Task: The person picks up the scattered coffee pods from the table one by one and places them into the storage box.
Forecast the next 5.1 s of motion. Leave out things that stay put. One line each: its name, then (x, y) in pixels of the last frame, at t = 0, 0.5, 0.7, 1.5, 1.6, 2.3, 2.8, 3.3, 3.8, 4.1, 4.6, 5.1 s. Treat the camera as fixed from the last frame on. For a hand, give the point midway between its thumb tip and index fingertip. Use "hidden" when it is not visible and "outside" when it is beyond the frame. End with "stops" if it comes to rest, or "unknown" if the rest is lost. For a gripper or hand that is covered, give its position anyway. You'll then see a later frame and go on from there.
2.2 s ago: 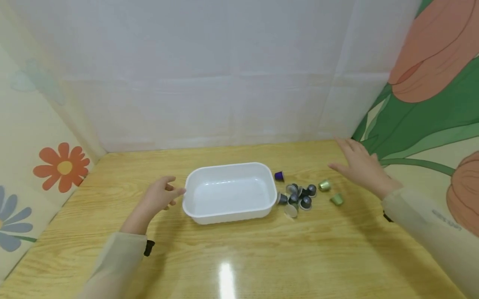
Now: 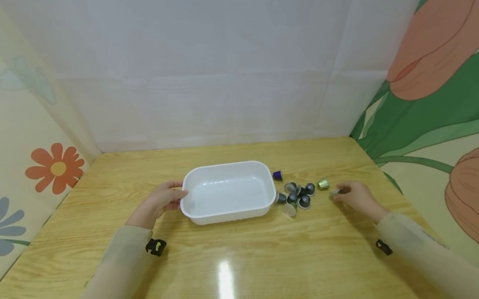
green coffee pod: (335, 194) (334, 184) (329, 181) (309, 173) (305, 173) (285, 171) (275, 171) (265, 174) (255, 177) (250, 179) (246, 183) (205, 209)
right hand: (327, 192) (325, 184) (320, 181) (301, 172) (297, 171) (279, 171) (270, 172) (259, 175) (251, 178) (246, 180) (242, 184) (241, 185)

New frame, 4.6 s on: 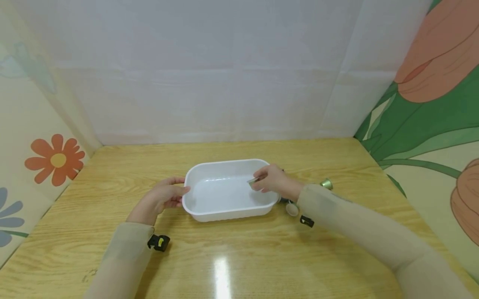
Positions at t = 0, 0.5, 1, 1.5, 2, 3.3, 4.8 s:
green coffee pod: (253, 182) (209, 210) stops
right hand: (245, 182) (244, 184) (260, 175) (281, 170) (299, 171) (317, 178) (315, 182)

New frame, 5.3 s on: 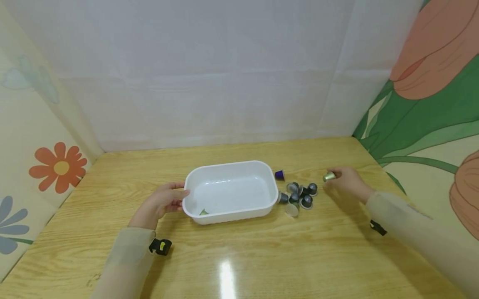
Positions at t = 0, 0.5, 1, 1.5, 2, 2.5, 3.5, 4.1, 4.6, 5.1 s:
green coffee pod: (329, 176) (323, 172) (312, 170) (298, 170) (283, 168) (270, 169) (254, 171) (253, 191) stops
right hand: (319, 176) (312, 171) (301, 169) (287, 169) (273, 168) (260, 169) (245, 171) (255, 168) (281, 169) (299, 175)

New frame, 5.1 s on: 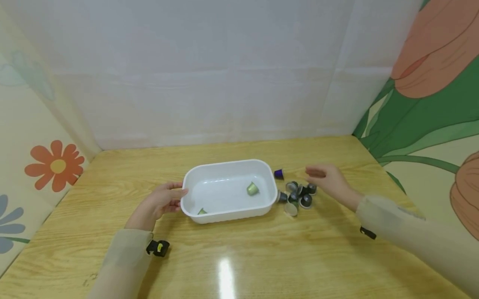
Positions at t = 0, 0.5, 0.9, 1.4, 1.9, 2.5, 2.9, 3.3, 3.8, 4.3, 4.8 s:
dark gray coffee pod: (311, 189) (311, 189) (311, 189) (311, 187) (313, 186) (315, 179) (305, 174) (292, 173) (279, 174) (267, 178) (257, 185)
right hand: (298, 174) (304, 180) (303, 184) (299, 187) (301, 186) (303, 178) (293, 173) (282, 172) (268, 175) (256, 180) (246, 187)

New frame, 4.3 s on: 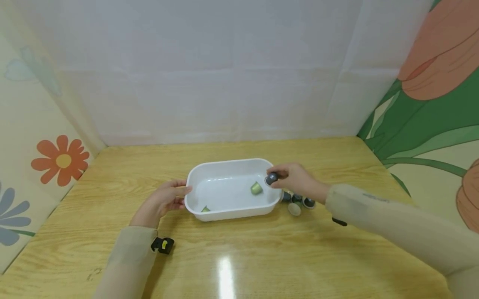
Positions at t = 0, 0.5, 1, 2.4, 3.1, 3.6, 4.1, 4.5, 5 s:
dark gray coffee pod: (272, 178) (261, 185) (258, 189) (259, 196) stops
dark gray coffee pod: (309, 203) (309, 203) (309, 203) (309, 203) (309, 203) (309, 200) (309, 200) (312, 197) (310, 185)
right hand: (261, 179) (251, 185) (247, 189) (299, 180) (301, 195) (300, 198) (299, 200) (301, 196) (299, 183)

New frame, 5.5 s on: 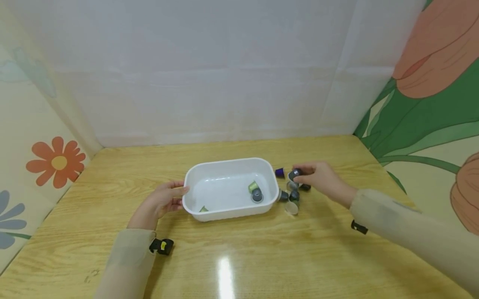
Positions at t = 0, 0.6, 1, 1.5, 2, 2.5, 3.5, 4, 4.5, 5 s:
dark gray coffee pod: (295, 175) (271, 175) (255, 175) (239, 175) (229, 180) (236, 196) stops
right hand: (284, 173) (261, 173) (246, 174) (231, 175) (221, 180) (220, 181) (269, 173) (289, 176) (296, 177) (293, 183)

